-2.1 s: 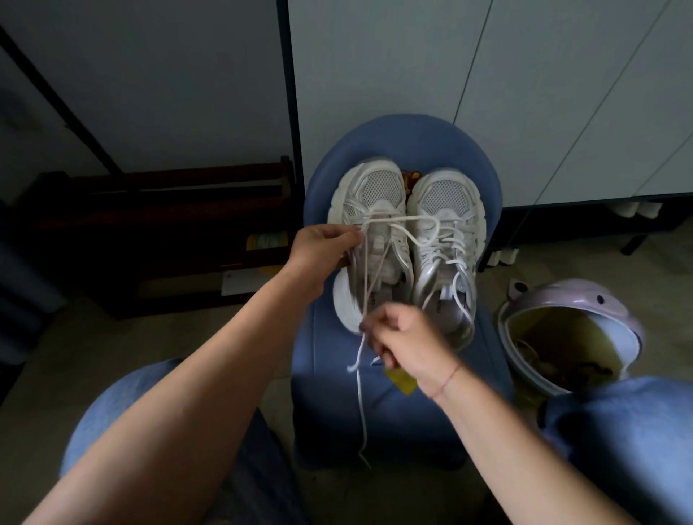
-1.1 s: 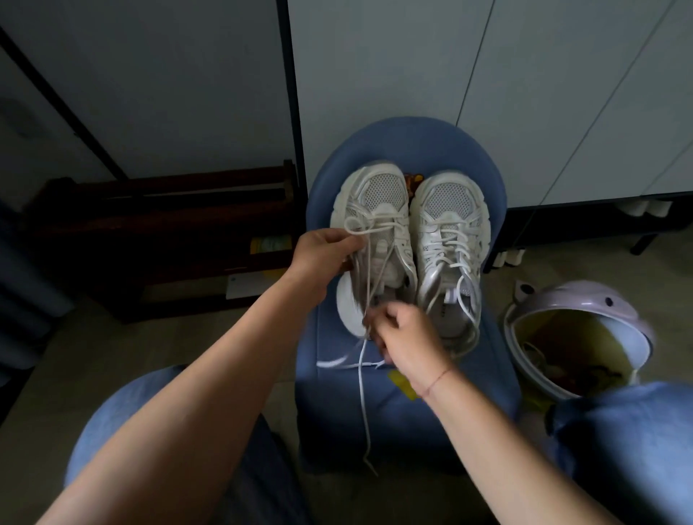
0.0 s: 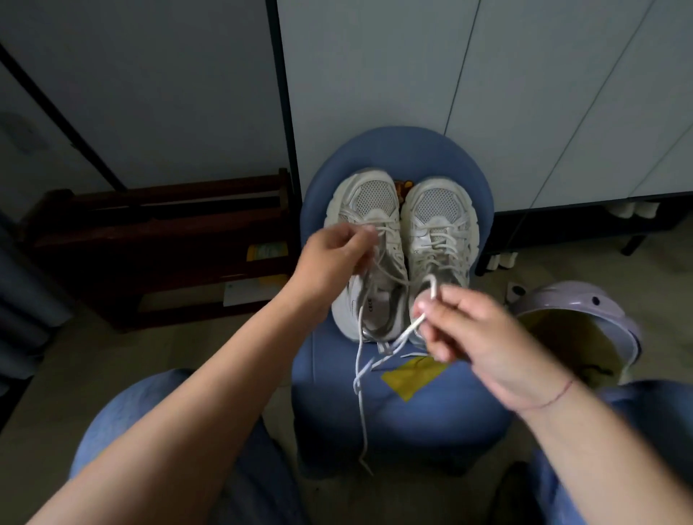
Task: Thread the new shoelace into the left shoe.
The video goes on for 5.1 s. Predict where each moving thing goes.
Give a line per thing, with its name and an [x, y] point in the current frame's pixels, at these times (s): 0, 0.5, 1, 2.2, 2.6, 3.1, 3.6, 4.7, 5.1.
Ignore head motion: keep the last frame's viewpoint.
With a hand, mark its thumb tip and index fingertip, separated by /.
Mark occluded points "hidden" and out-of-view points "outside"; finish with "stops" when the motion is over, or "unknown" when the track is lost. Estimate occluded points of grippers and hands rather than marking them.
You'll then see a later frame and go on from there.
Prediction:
white shoelace: [379, 341] [412, 237] [409, 237] [392, 238] [392, 237] [392, 233] [388, 235] [393, 256] [402, 278]
left hand: [369, 228]/[373, 243] [398, 244]/[409, 266] [400, 235]/[408, 254] [377, 242]/[385, 251] [374, 264]/[396, 254] [389, 255]/[398, 250] [390, 255]/[395, 257] [399, 280]/[409, 292] [416, 337]/[420, 352]
right hand: [413, 311]/[408, 323] [497, 201]/[493, 203] [421, 238]/[422, 237] [411, 244]/[406, 242] [407, 242]/[406, 242] [409, 244]/[405, 241] [395, 268]/[411, 257] [401, 260]/[411, 260] [403, 259]/[413, 255]

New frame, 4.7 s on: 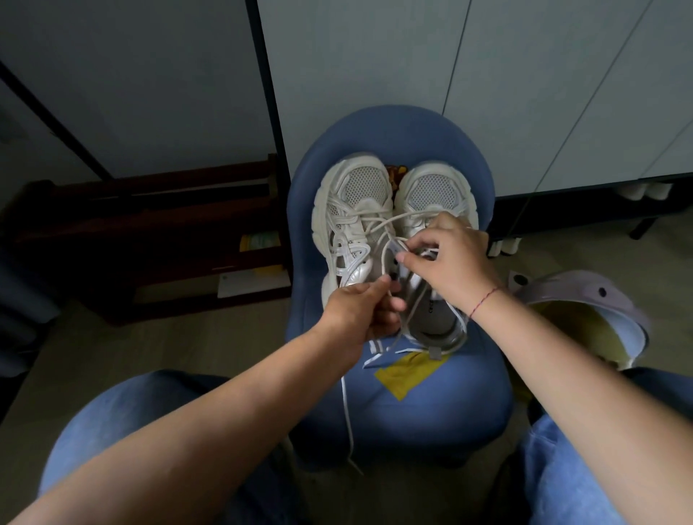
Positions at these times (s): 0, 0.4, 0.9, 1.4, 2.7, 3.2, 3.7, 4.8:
white shoelace: [384, 249] [394, 272] [381, 258] [399, 287] [401, 288] [381, 280] [381, 274] [390, 232]
left hand: [390, 274]/[401, 288] [408, 336]/[412, 352] [391, 273]/[411, 288] [429, 372]/[431, 389] [434, 396]/[430, 415] [364, 286]/[340, 303] [377, 267]/[380, 290] [360, 243]/[371, 271]
right hand: [393, 253]/[404, 253] [395, 252]/[406, 247] [396, 252]/[403, 247] [395, 251]/[402, 249] [396, 251]/[403, 249] [394, 252]/[402, 249] [398, 256]/[392, 232] [464, 189]/[463, 190]

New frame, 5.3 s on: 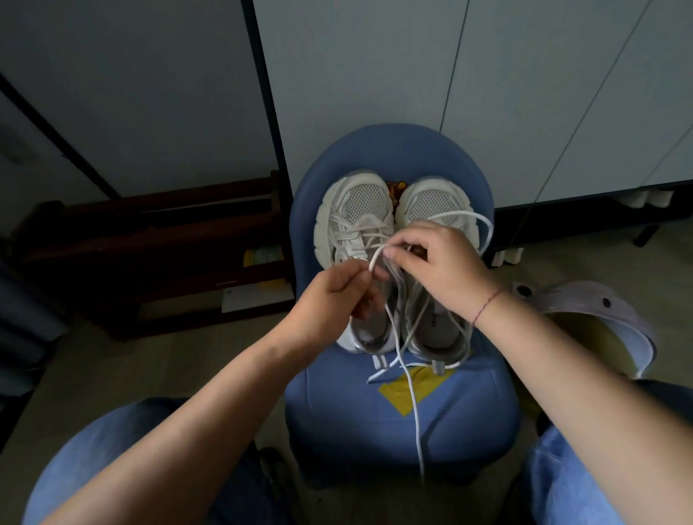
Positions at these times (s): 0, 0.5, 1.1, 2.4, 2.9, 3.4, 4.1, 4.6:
white shoelace: [378, 254] [368, 234] [366, 235] [361, 281] [361, 273] [358, 279] [366, 298] [361, 293]
left hand: [364, 269]/[383, 281] [337, 241]/[340, 242] [345, 245]/[343, 244] [348, 255]/[350, 254] stops
right hand: [385, 249]/[381, 245] [375, 254]/[361, 251] [373, 264]/[356, 257] [370, 328]/[370, 336] [362, 295]/[349, 291] [353, 307]/[346, 307] [365, 436]/[362, 446] [353, 306]/[352, 319]

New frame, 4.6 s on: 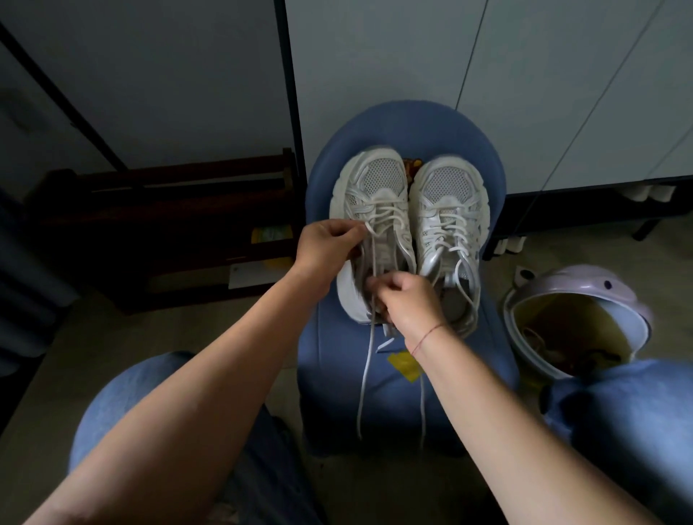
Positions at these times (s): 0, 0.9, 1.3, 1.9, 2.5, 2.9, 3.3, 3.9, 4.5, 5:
white shoelace: [375, 265] [420, 249] [421, 237] [418, 232] [411, 229] [407, 229] [399, 232] [400, 226] [403, 240] [399, 258]
left hand: [364, 228]/[367, 229] [410, 235]/[418, 248] [408, 238]/[408, 263] [405, 232]/[412, 253] [398, 227]/[399, 247] [390, 229]/[404, 239] [399, 247]/[416, 245] [400, 241]/[410, 244] [399, 257]/[404, 264] [405, 302]/[412, 301]
right hand: [368, 277]/[368, 288] [437, 243]/[433, 245] [484, 207]/[482, 211] [455, 216]/[454, 220] [425, 228]/[423, 229] [420, 233]/[420, 233] [412, 236]/[412, 237] [413, 232]/[410, 232] [411, 250]/[421, 238] [410, 245]/[418, 242]

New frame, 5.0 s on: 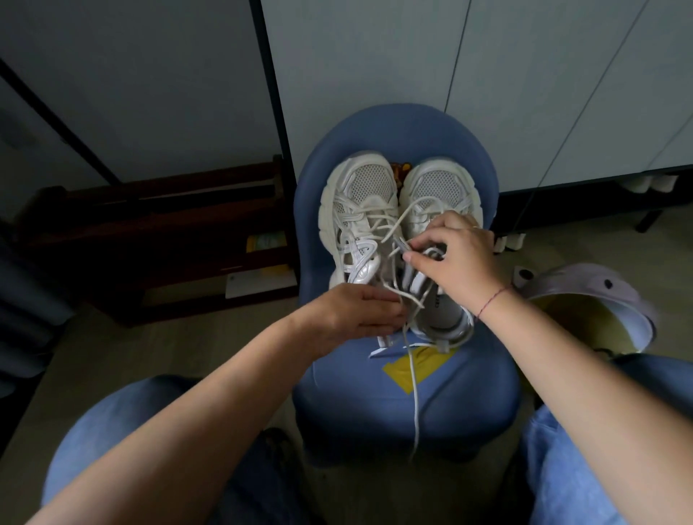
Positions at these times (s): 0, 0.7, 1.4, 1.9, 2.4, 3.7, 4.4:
white shoelace: [390, 265] [406, 273] [397, 269] [401, 285] [403, 282] [419, 276] [386, 243]
left hand: [396, 311]/[404, 310] [421, 312]/[430, 331] [400, 271]/[418, 278] [414, 340]/[424, 357] [413, 304]/[425, 319] [396, 266]/[410, 275] [360, 238]/[370, 263]
right hand: [400, 253]/[408, 248] [401, 252]/[409, 247] [403, 252]/[409, 247] [402, 253]/[408, 248] [402, 254]/[408, 249] [437, 294]/[438, 302] [396, 237]/[393, 237]

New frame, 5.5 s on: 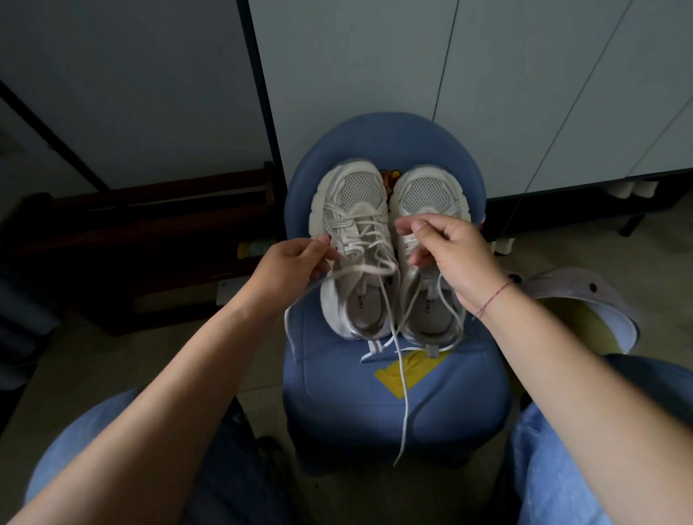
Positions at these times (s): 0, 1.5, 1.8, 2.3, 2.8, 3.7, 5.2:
white shoelace: [376, 267] [378, 239] [379, 236] [381, 232] [379, 226] [388, 221] [378, 213]
left hand: [323, 231]/[338, 256] [365, 255]/[355, 253] [365, 256]/[356, 254] [363, 256]/[353, 255] [364, 255]/[353, 255] [362, 257]/[353, 255] [349, 211]/[344, 233]
right hand: [413, 223]/[397, 222] [389, 251]/[386, 234] [401, 221]/[401, 232] [396, 232]/[387, 238] [401, 234]/[394, 230] [433, 176]/[416, 169] [421, 214]/[413, 238]

